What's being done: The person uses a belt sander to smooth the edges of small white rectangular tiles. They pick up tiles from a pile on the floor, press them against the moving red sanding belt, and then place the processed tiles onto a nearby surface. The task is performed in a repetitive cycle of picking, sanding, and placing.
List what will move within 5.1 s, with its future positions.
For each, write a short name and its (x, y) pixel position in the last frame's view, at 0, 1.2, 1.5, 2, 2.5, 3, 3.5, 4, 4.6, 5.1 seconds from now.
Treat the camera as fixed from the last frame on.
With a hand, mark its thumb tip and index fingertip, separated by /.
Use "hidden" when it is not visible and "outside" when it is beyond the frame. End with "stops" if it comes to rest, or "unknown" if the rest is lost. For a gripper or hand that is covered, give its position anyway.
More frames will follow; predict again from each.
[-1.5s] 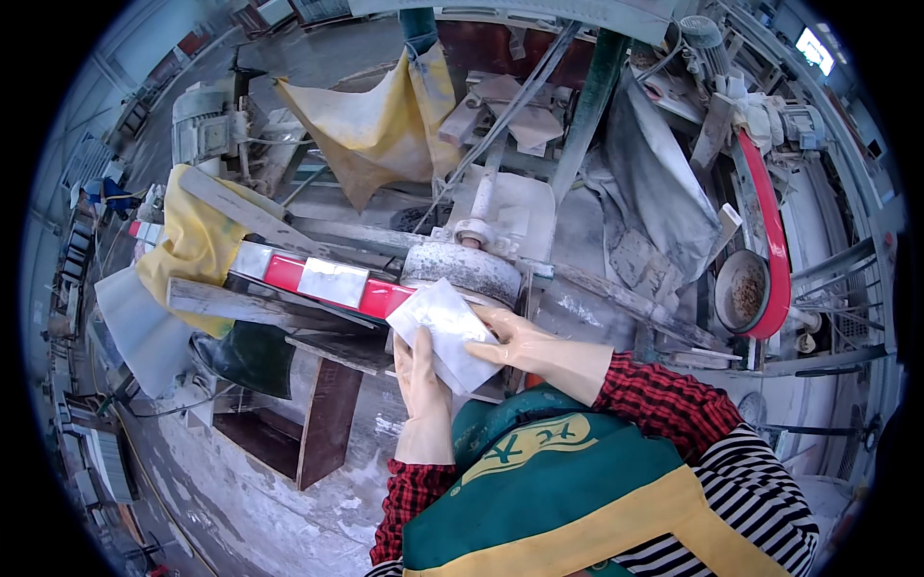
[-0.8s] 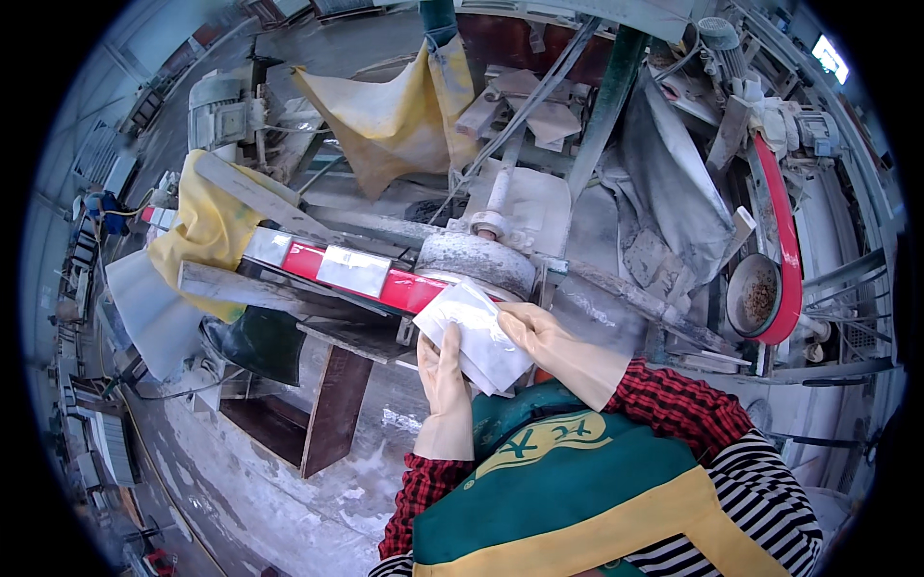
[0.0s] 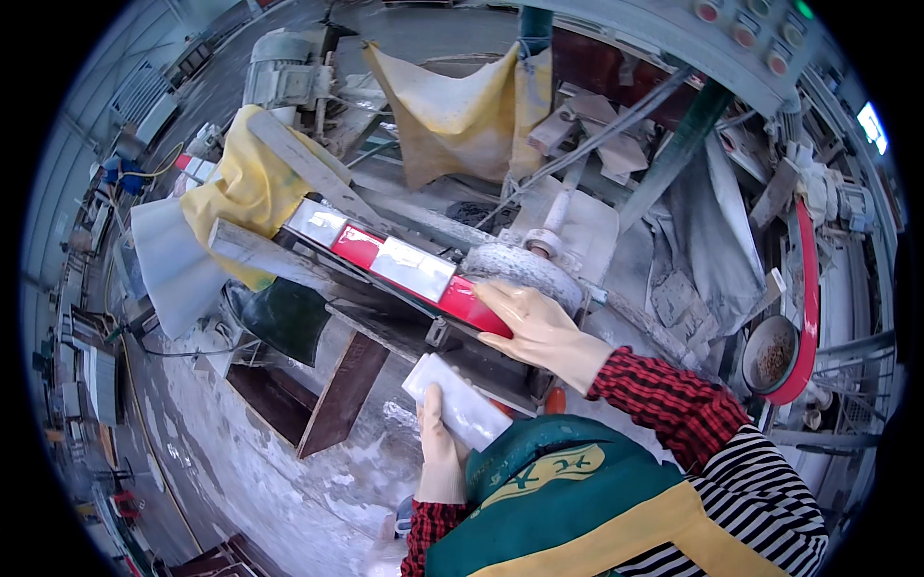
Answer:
stack of white marble tiles: (458, 402) (452, 350) (458, 348) (477, 365) (479, 370) (496, 366) (501, 361) (490, 362) (476, 367) (443, 376)
left hand: (434, 386)/(445, 371) (422, 350)/(396, 329) (440, 345)/(409, 322) (452, 352)/(427, 321) (451, 355)/(430, 326) (464, 351)/(445, 321) (454, 339)/(461, 310) (463, 348)/(451, 322) (450, 361)/(424, 335) (415, 370)/(393, 355)
right hand: (485, 332)/(482, 293) (486, 382)/(482, 334) (486, 400)/(480, 344) (480, 352)/(476, 288) (499, 382)/(492, 316) (503, 360)/(496, 301) (494, 373)/(491, 298) (483, 377)/(477, 315) outside outside

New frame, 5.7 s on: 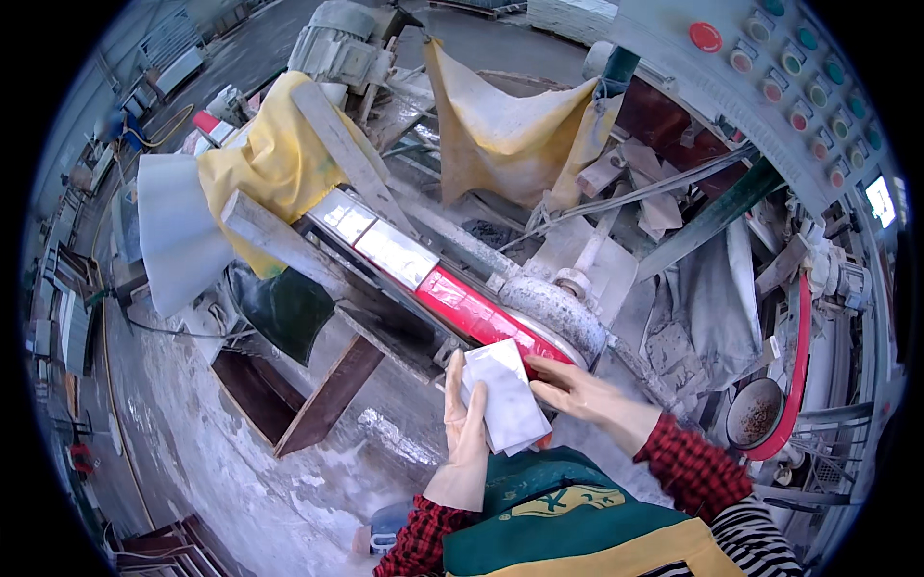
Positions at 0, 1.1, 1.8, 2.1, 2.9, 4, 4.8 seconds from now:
stack of white marble tiles: (504, 395) (469, 316) (470, 301) (456, 299) (405, 294) stops
white rectangular marble tile: (397, 254) (397, 254) (397, 254) (397, 254) (382, 246) (338, 260) (304, 276)
left hand: (483, 383)/(456, 353) (399, 390)/(392, 369) (356, 354)/(363, 341) (342, 361)/(346, 349) (295, 362)/(302, 353) (332, 282)/(350, 272) (304, 286)/(323, 263)
right hand: (527, 386)/(524, 356) (499, 332)/(493, 305) (509, 328)/(513, 296) (424, 300)/(417, 258) (432, 284)/(391, 254) (365, 288)/(387, 230) (321, 294)/(348, 210)

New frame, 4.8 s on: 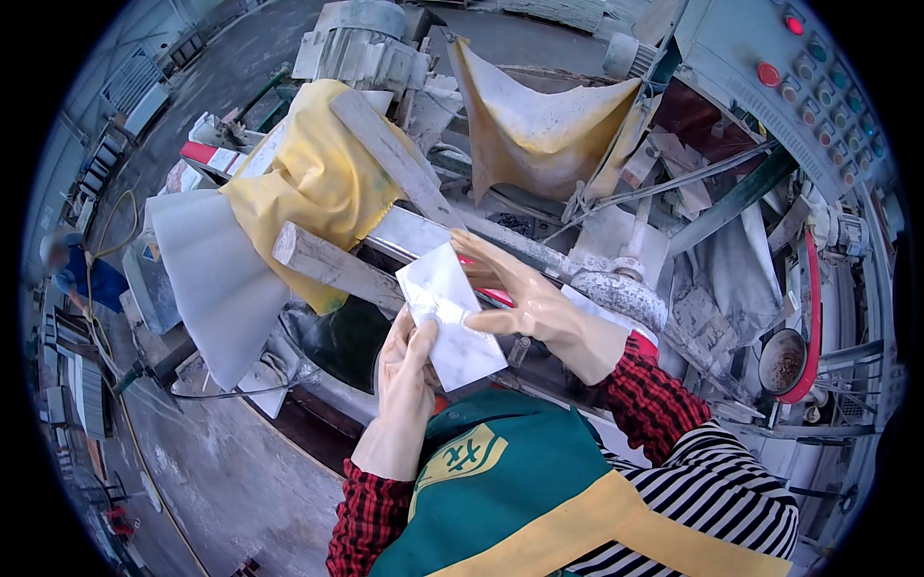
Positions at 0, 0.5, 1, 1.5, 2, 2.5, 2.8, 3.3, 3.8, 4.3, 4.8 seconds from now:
white rectangular marble tile: (450, 316) (454, 330) (431, 320) (436, 330) (446, 319) (432, 326) (441, 336) (430, 326) (490, 282) (492, 279) (500, 278)
left hand: (431, 323)/(427, 290) (433, 331)/(433, 300) (425, 334)/(400, 297) (407, 309)/(389, 279) (430, 320)/(387, 284) (417, 335)/(425, 310) (424, 345)/(443, 324) (419, 341)/(425, 315) (441, 356)/(435, 335) (403, 404)/(398, 394) (392, 387)/(399, 378)
right hand: (469, 331)/(459, 232) (445, 260)/(434, 258) (462, 338)/(440, 296) (465, 333)/(434, 306) (473, 320)/(447, 302) (452, 353)/(446, 288) (436, 296)/(448, 229) (462, 360)/(457, 295) (511, 284)/(497, 265) (509, 276)/(509, 265) (517, 163)/(459, 174)

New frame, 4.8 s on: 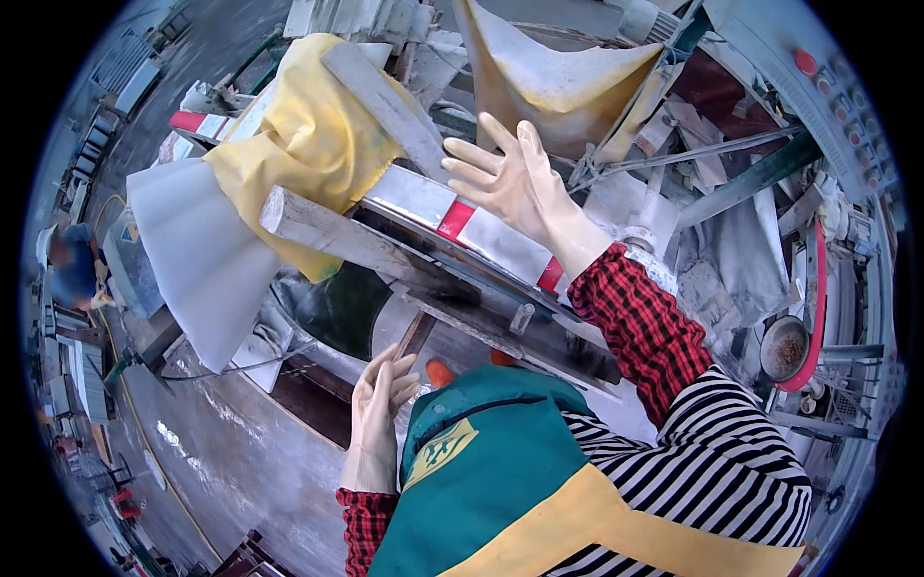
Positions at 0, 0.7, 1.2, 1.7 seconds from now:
left hand: (391, 361)/(398, 349) (490, 364)/(491, 373) (477, 377)/(487, 403) (354, 490)/(363, 481)
right hand: (532, 121)/(466, 131) (404, 259)/(378, 230) (366, 336)/(353, 345) (360, 392)/(370, 400)

